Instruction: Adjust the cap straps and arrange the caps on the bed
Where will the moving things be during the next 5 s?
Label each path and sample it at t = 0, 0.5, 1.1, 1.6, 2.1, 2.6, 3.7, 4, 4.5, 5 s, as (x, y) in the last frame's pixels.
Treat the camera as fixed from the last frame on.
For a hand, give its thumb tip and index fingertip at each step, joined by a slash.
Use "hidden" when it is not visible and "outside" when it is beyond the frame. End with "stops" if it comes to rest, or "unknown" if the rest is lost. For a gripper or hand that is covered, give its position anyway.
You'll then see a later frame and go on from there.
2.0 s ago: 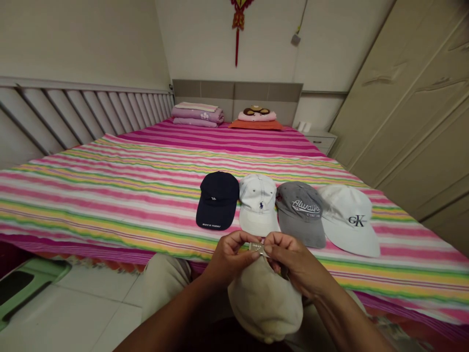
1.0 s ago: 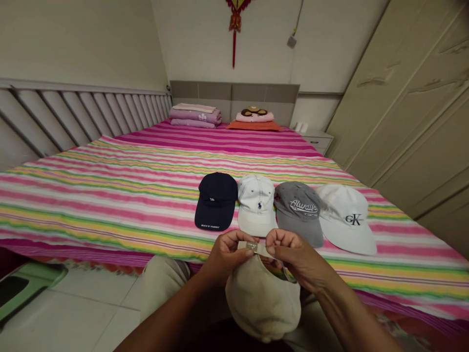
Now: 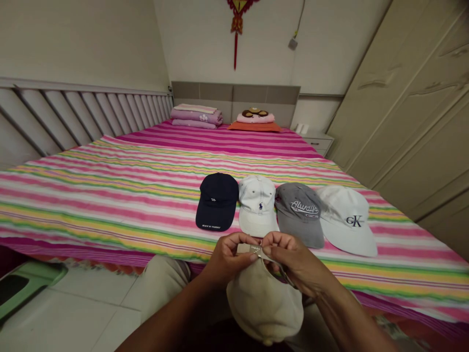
beige baseball cap: (265, 301) (264, 300) (266, 302) (264, 300) (266, 302) (268, 303) (268, 301) (268, 301) (266, 301) (262, 291)
left hand: (257, 257)/(257, 245) (257, 259)/(257, 248) (258, 260)/(261, 257) (252, 256)/(252, 260) (253, 258)/(253, 261) (258, 269)/(257, 250) (258, 259)/(253, 248) (257, 259)/(253, 247) (252, 251)/(251, 248) (245, 245)/(242, 236)
right hand: (262, 247)/(266, 249) (263, 252)/(273, 248) (266, 244)/(269, 244) (274, 256)/(277, 268) (270, 253)/(276, 269) (265, 251)/(275, 264) (262, 249)/(265, 256) (262, 251)/(267, 258) (261, 251)/(266, 259) (274, 253)/(278, 268)

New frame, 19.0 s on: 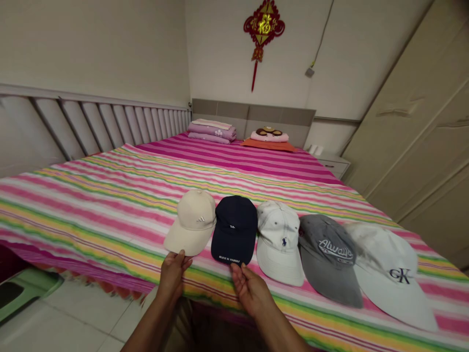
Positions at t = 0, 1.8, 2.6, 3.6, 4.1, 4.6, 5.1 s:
beige baseball cap: (191, 222) (195, 224) (195, 224) (189, 235) (237, 320) outside outside
left hand: (185, 250)/(184, 249) (241, 312)/(242, 311) (226, 292)/(232, 261) (179, 278)/(176, 259) (196, 315)/(201, 302) (224, 321)/(236, 301) (246, 311)/(248, 303)
right hand: (240, 263)/(243, 265) (284, 312)/(280, 327) (331, 326)/(378, 305) (252, 329)/(243, 316) (279, 296)/(263, 266) (294, 310)/(281, 287) (270, 307)/(274, 323)

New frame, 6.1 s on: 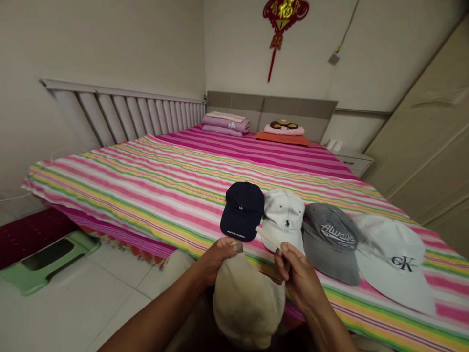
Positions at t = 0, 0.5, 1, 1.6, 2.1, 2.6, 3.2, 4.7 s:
beige baseball cap: (248, 300) (246, 291) (210, 239) (197, 205) stops
navy baseball cap: (243, 210) (243, 210) (243, 210) (238, 207) (233, 217) (249, 274) (272, 308) (258, 282)
left hand: (240, 248)/(234, 255) (222, 269)/(228, 268) (178, 236)/(180, 225) (181, 203)/(182, 202) unknown
right hand: (277, 247)/(277, 259) (263, 251)/(263, 252) (261, 236)/(255, 239) (249, 228)/(251, 235) (257, 249)/(255, 244) (298, 270)/(271, 262) (277, 258)/(277, 270) (282, 240)/(284, 234)

